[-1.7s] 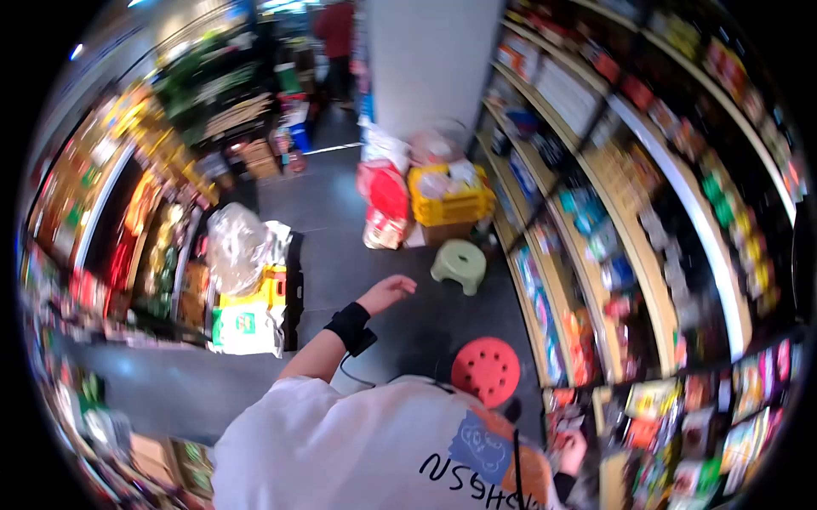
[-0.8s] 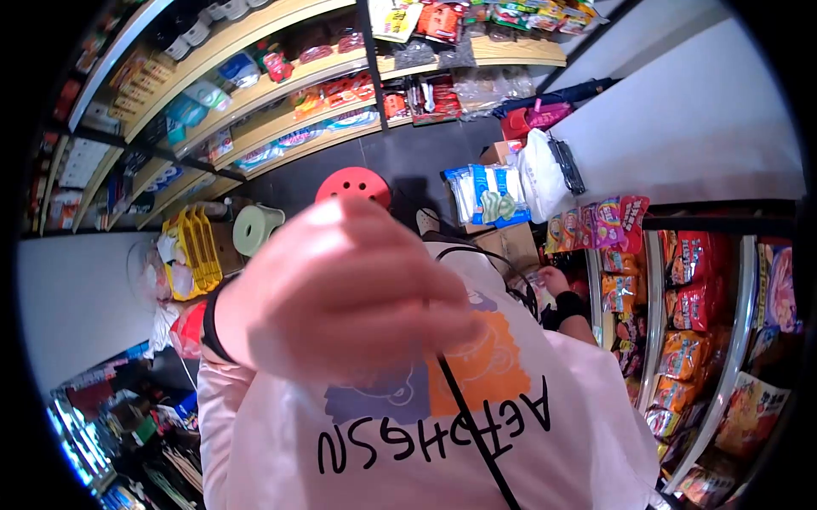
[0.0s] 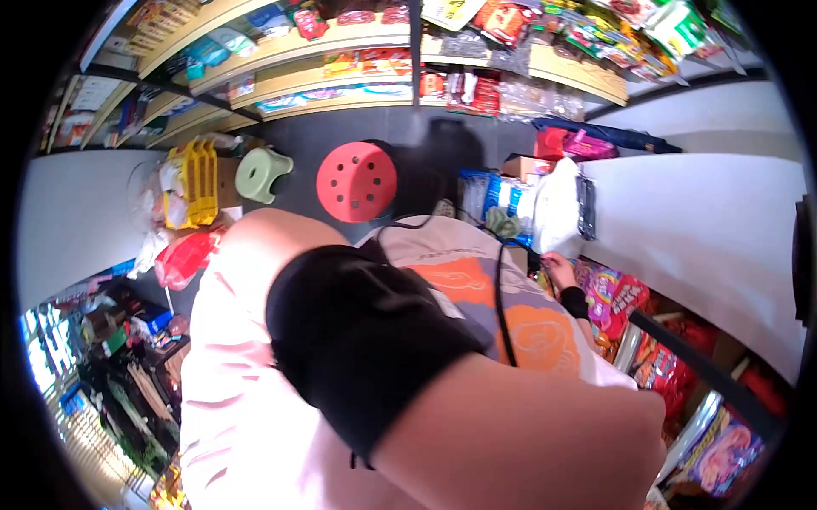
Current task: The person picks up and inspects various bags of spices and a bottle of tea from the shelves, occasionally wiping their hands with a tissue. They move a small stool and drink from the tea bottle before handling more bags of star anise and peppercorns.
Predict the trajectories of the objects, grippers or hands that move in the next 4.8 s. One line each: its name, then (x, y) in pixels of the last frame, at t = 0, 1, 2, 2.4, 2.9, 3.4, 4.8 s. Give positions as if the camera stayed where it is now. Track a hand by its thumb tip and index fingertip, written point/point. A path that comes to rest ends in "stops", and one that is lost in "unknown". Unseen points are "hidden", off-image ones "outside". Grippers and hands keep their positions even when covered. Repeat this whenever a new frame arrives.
clear zip bag of dark dried spice: (465, 45) (465, 45) (465, 45) (465, 45) (465, 45) (465, 45) (509, 170)
left hand: (534, 476)/(554, 460) (511, 65)/(496, 80) (426, 93)/(415, 98) (417, 112)/(415, 114) (394, 95)/(395, 97) (442, 56)/(442, 42) (480, 126)/(496, 122)
right hand: (546, 260)/(542, 258) (522, 245)/(518, 241) (444, 182)/(440, 181) (440, 155)/(438, 154) (417, 164)/(416, 159) (440, 122)/(437, 118) (509, 192)/(513, 185)

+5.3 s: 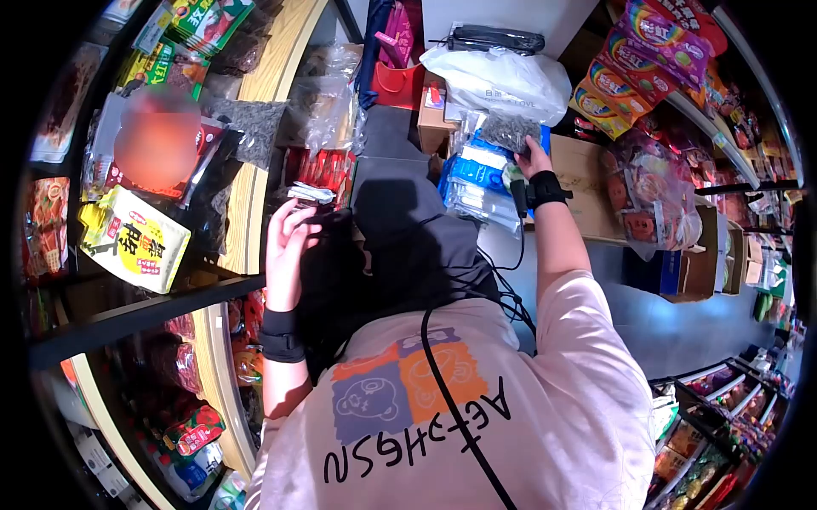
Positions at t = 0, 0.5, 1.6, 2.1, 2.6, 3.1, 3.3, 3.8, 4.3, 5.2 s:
clear zip bag of dark dried spice: (507, 131) (518, 133) hidden hidden hidden (579, 194) stops
clear zip bag of dark dried spice: (249, 131) (249, 131) (249, 131) (249, 131) (249, 131) (249, 131) (256, 139) (283, 152) (413, 210) (436, 175)
left hand: (303, 225)/(297, 200) (312, 221)/(313, 199) (311, 505)/outside outside (284, 377)/(262, 303) (249, 151)/(249, 138) (236, 132)/(242, 136) (269, 167)/(276, 170) (394, 233)/(390, 206) (428, 199)/(417, 172)
right hand: (526, 136)/(524, 137) (542, 159)/(544, 143) (595, 203)/(587, 202) (580, 206)/(575, 207) (566, 188)/(569, 177) (498, 199)/(486, 177) (461, 221)/(446, 201) (438, 206)/(423, 189) (445, 204)/(434, 181) (466, 196)/(467, 165)

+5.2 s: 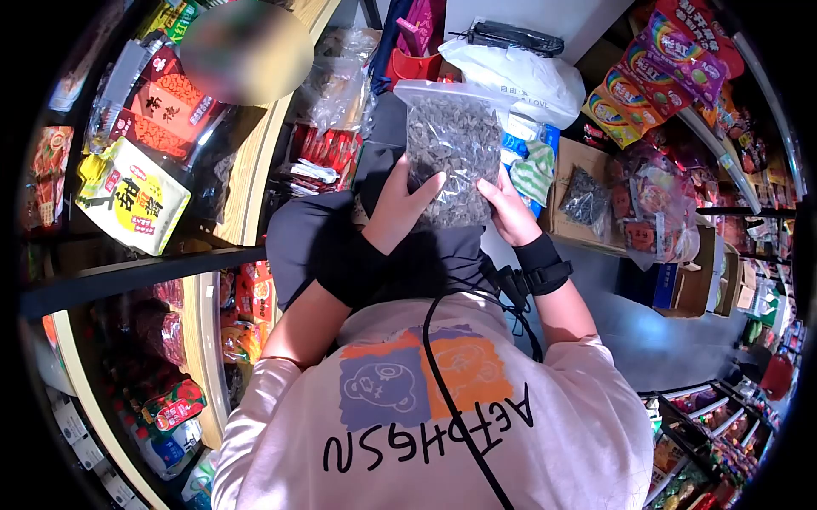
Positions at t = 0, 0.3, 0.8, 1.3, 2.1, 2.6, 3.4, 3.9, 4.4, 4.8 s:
clear zip bag of dark dried spice: (453, 156) (487, 138) (516, 105) (516, 105) (525, 92) stops
clear zip bag of dark dried spice: (214, 185) (214, 185) (214, 185) (215, 175) (263, 166) (417, 153) (525, 131) stops
clear zip bag of dark dried spice: hidden hidden hidden hidden hidden hidden hidden hidden (236, 111) (265, 133)
left hand: (441, 178)/(432, 152) (449, 177)/(448, 152) (238, 180)/(232, 170) (199, 181)/(175, 192) (252, 189)/(258, 197) (410, 177)/(406, 186) (297, 175)/(300, 159) (217, 128)/(204, 130) (217, 117)/(217, 121) (256, 143)/(264, 142)
right hand: (479, 181)/(481, 152) (510, 164)/(514, 142) (528, 106)/(534, 104) (530, 122)/(544, 113) (389, 159)/(377, 152) (480, 156)/(455, 155) (537, 168)/(552, 156) (386, 198)/(367, 184) (388, 202)/(370, 199) (388, 199)/(373, 189)

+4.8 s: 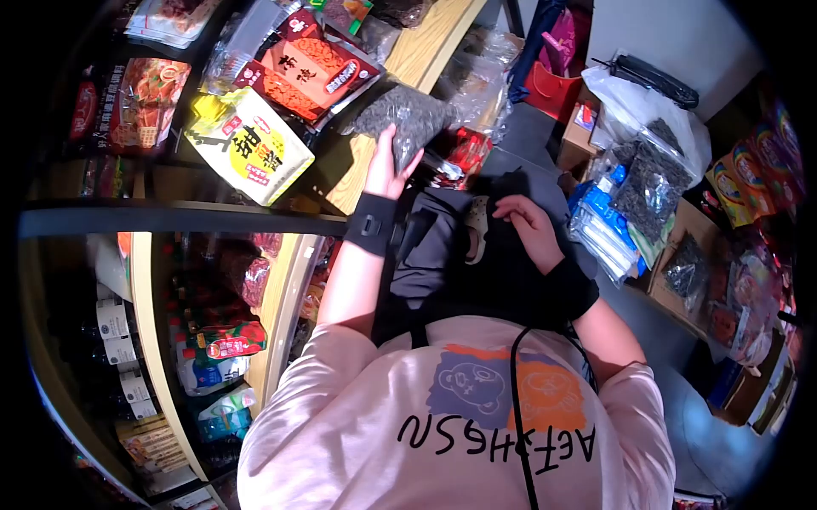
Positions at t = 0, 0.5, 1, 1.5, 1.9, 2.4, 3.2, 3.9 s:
clear zip bag of dark dried spice: (402, 119) (535, 207) (694, 246) (682, 225) (680, 232) stops
clear zip bag of dark dried spice: hidden hidden hidden hidden hidden hidden (331, 132) (520, 176)
left hand: (392, 126)/(400, 126) (513, 242)/(522, 217) (450, 198)/(463, 184) (352, 174)/(357, 159) (326, 153)/(322, 152) (306, 138)/(300, 146) (313, 133)/(319, 134) (508, 212)/(511, 195)
right hand: (512, 219)/(500, 205) (564, 221)/(554, 195) (701, 257)/(705, 256) (687, 235)/(694, 229) (626, 169)/(626, 150) (446, 184)/(438, 184) (449, 184)/(440, 183) (549, 210)/(549, 185)

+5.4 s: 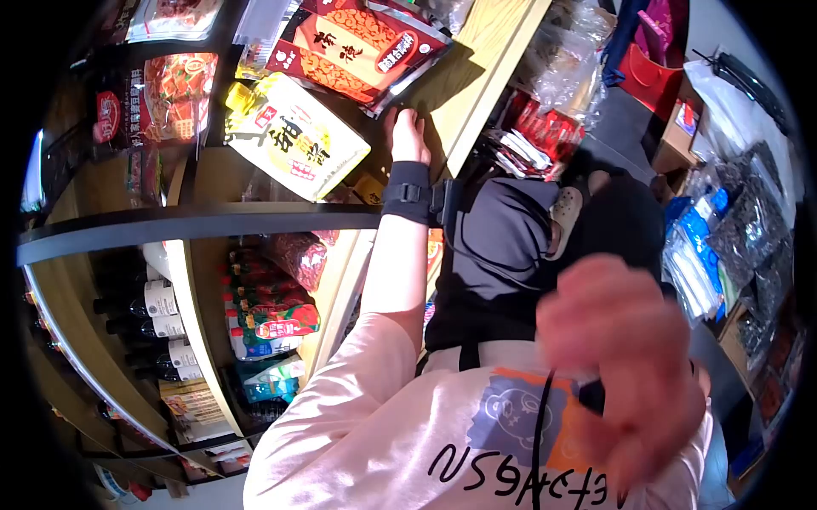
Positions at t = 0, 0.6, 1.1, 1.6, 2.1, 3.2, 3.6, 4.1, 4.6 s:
clear zip bag of dark dried spice: hidden hidden (421, 61) (528, 138) (761, 268) hidden hidden hidden hidden
left hand: (407, 109)/(396, 104) (393, 68)/(371, 54) (412, 66)/(384, 57) (507, 142)/(512, 139) (605, 264)/(621, 231) (329, 404)/(334, 384) (356, 431)/(355, 424) (354, 479)/(357, 477) (368, 462)/(365, 463)
right hand: (575, 431)/(575, 406) (629, 236)/(640, 194) (542, 148)/(543, 144) (561, 140)/(540, 135) (773, 304)/(772, 284) (534, 276)/(511, 257) (544, 280)/(544, 275) (518, 339)/(515, 335) (486, 355)/(483, 346)

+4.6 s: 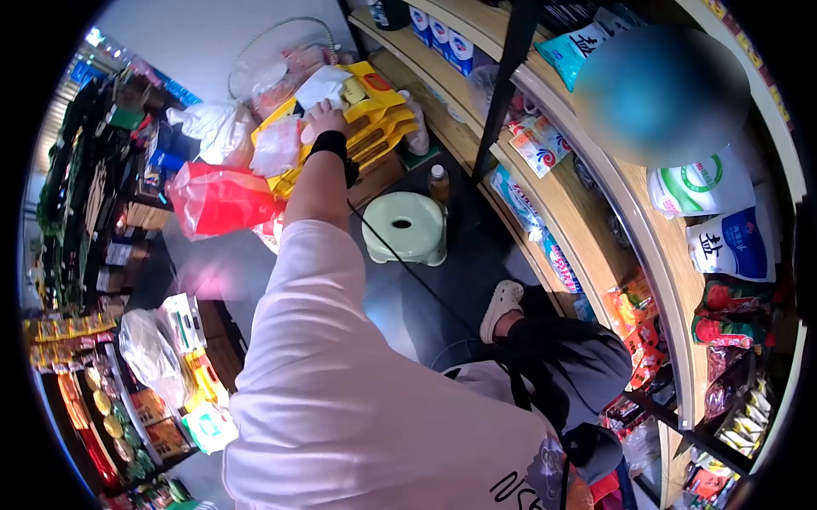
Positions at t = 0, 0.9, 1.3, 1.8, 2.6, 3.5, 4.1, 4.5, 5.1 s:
white paper tissue: (322, 87) (306, 82) (574, 295) (659, 471) hidden hidden hidden hidden outside
left hand: (340, 121)/(335, 110) (277, 80)/(282, 74) (600, 344)/(605, 340) (698, 476)/(703, 467) unknown
right hand: (578, 460)/(581, 451) (560, 478)/(564, 465) (606, 462)/(628, 436) (661, 484)/(668, 467) unknown

